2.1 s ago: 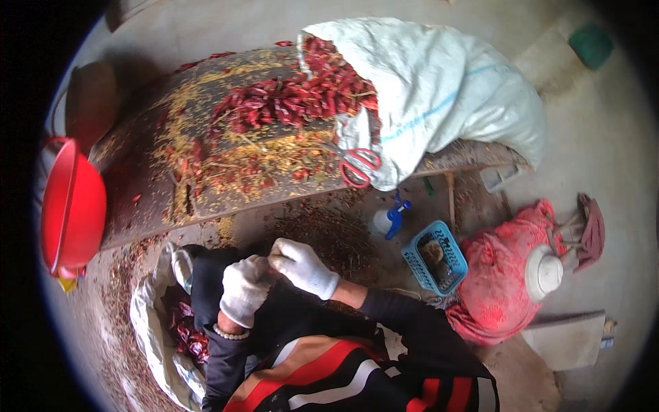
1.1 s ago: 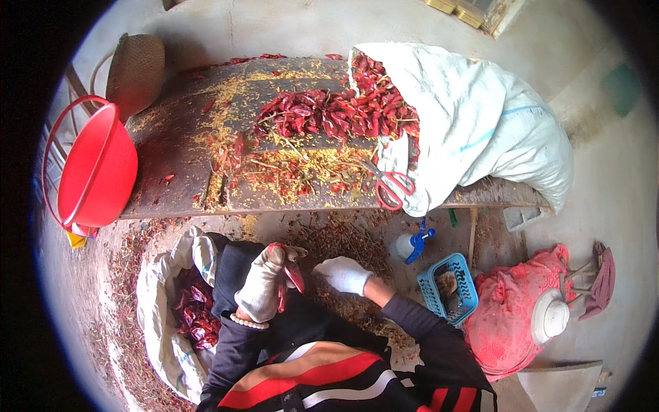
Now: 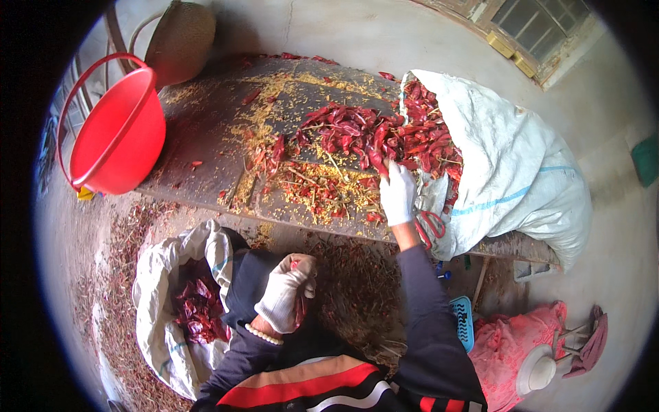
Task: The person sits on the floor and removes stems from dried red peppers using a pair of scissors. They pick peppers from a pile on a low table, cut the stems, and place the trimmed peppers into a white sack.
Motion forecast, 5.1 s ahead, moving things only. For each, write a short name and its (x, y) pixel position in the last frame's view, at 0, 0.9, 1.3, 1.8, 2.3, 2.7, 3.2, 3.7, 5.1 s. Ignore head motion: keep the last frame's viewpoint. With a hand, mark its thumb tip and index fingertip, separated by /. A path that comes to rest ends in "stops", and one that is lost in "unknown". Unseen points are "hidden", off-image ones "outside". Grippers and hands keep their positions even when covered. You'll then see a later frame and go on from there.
bunch of dried red peppers: (300, 291) (303, 281) (312, 289) (332, 293) (310, 296) (310, 294) (305, 281) (304, 291) (296, 301)
left hand: (305, 260)/(308, 259) (329, 287)/(325, 278) (327, 294)/(317, 287) (333, 301)/(332, 292) (318, 278)/(323, 276) (319, 274)/(320, 268) (329, 284)/(328, 266) (332, 301)/(331, 284) (300, 277)/(320, 269)
right hand: (383, 174)/(387, 161) (314, 280)/(311, 266) (320, 281)/(323, 280) (372, 244)/(363, 244) (377, 191)/(385, 179) (391, 180)/(391, 175) (314, 265)/(309, 259) (312, 276)/(313, 265) (293, 148)/(289, 140)

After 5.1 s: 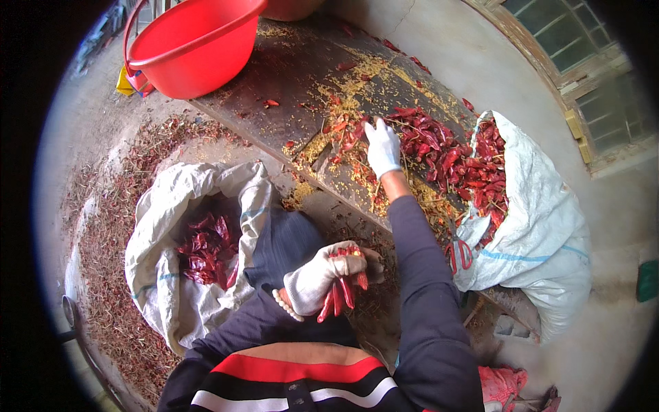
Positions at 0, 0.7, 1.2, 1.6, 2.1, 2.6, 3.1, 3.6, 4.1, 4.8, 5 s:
bunch of dried red peppers: (343, 280) (335, 283) (349, 261) (347, 261) (354, 267) (362, 281) (370, 276) (352, 287) (355, 287) (355, 262) (352, 262)
left hand: (361, 258)/(375, 258) (365, 250)/(350, 261) (367, 260)/(374, 244) (371, 271)/(372, 262) (367, 271)/(362, 265) (372, 288)/(364, 283) (374, 282)/(370, 276) (369, 270)/(375, 270) (371, 276)/(379, 266) (376, 270)/(373, 258) (372, 270)/(366, 266)
right hand: (371, 132)/(369, 123) (400, 154)/(400, 154) (373, 252)/(361, 257) (367, 257)/(367, 252) (370, 258)/(379, 260) (379, 258)/(375, 265) (427, 245)/(423, 249) (430, 174)/(439, 174) (433, 182)/(439, 184) (370, 274)/(373, 264) (385, 273)/(386, 262)

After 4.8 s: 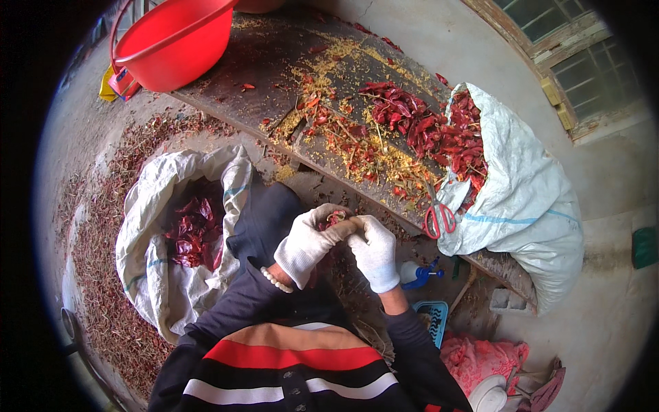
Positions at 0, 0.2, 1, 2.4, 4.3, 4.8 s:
bunch of dried red peppers: (332, 222) (329, 222) (346, 246) (339, 252) (336, 251) (333, 256)
left hand: (352, 227)/(350, 217) (349, 229)/(343, 226) (352, 255)/(347, 247) (359, 232)/(360, 235) (356, 239)/(361, 228) (352, 241)/(352, 239)
right hand: (349, 234)/(350, 223) (362, 230)/(362, 219) (358, 228)/(354, 232) (389, 128)/(395, 127) (347, 222)/(348, 214) (367, 206)/(359, 214)

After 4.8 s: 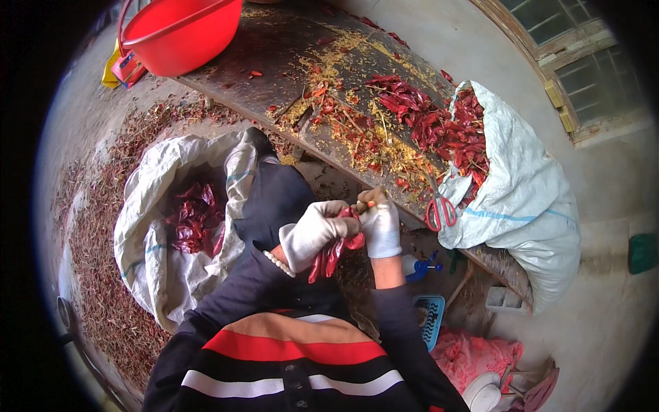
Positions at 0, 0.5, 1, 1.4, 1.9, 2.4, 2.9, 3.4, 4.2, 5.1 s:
bunch of dried red peppers: (337, 242) (327, 232) (325, 230) (327, 229) (332, 230) (334, 228) (322, 221) (312, 216) (309, 217) (324, 221)
left hand: (357, 227)/(356, 226) (339, 210)/(342, 210) (337, 207)/(338, 207) (339, 206)/(339, 208) (343, 206)/(343, 207) (343, 203)/(343, 205) (317, 181)/(331, 188) (301, 178)/(321, 181) (296, 182)/(321, 183) (318, 188)/(335, 197)
right hand: (371, 194)/(362, 202) (372, 212)/(380, 183) (360, 219)/(374, 187) (357, 219)/(369, 188) (359, 225)/(369, 191) (380, 217)/(368, 196) (377, 213)/(370, 207) (351, 231)/(344, 222) (343, 227)/(338, 210) (399, 144)/(397, 136)

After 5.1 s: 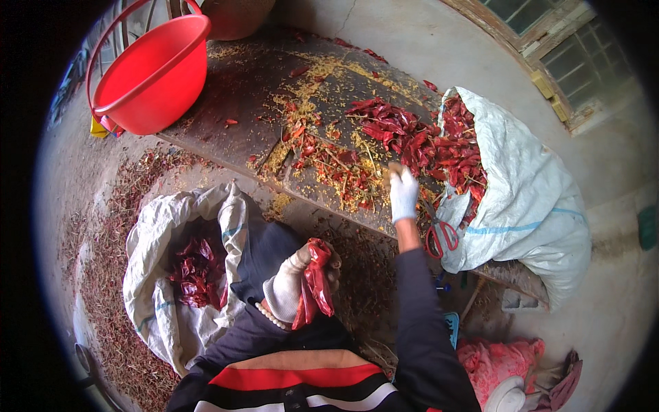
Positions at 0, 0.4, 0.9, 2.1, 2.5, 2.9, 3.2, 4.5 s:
bunch of dried red peppers: (315, 280) (321, 280) (303, 280) (332, 271) (334, 275) (336, 278) (335, 277) (343, 294)
left hand: (305, 248)/(324, 254) (313, 246)/(335, 257) (289, 248)/(314, 245) (343, 266)/(338, 239) (346, 275)/(343, 247) (346, 270)/(343, 260) (348, 276)/(339, 269) (350, 282)/(351, 276)
right hand: (388, 174)/(386, 166) (347, 153)/(344, 151) (387, 163)/(391, 158) (350, 246)/(347, 233) (347, 256)/(339, 248) (355, 262)/(362, 249) (340, 273)/(346, 261) (381, 255)/(377, 258)

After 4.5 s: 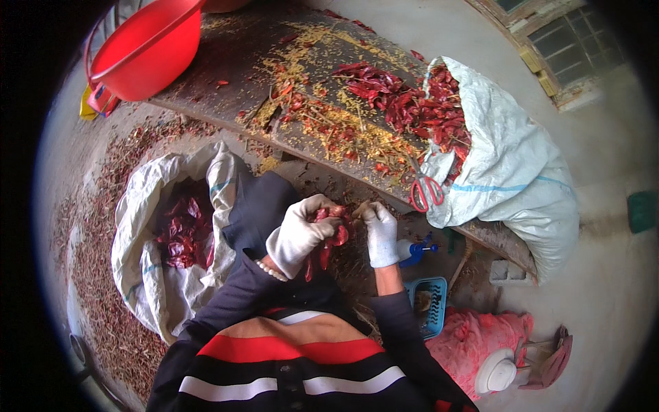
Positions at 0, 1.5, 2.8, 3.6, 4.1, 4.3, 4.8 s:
red-handled scissors: (423, 186) (409, 204) (431, 189) stops
left hand: (336, 223)/(337, 217) (336, 217)/(337, 209) (329, 213)/(341, 198) (343, 222)/(344, 223) (340, 217)/(347, 211) (336, 210)/(338, 208) (336, 220)/(339, 200)
right hand: (367, 204)/(363, 208) (394, 207)/(407, 194) (425, 195)/(435, 193) (392, 115)/(391, 111) (406, 120)/(406, 121) (380, 141)/(377, 146) (335, 205)/(332, 217)

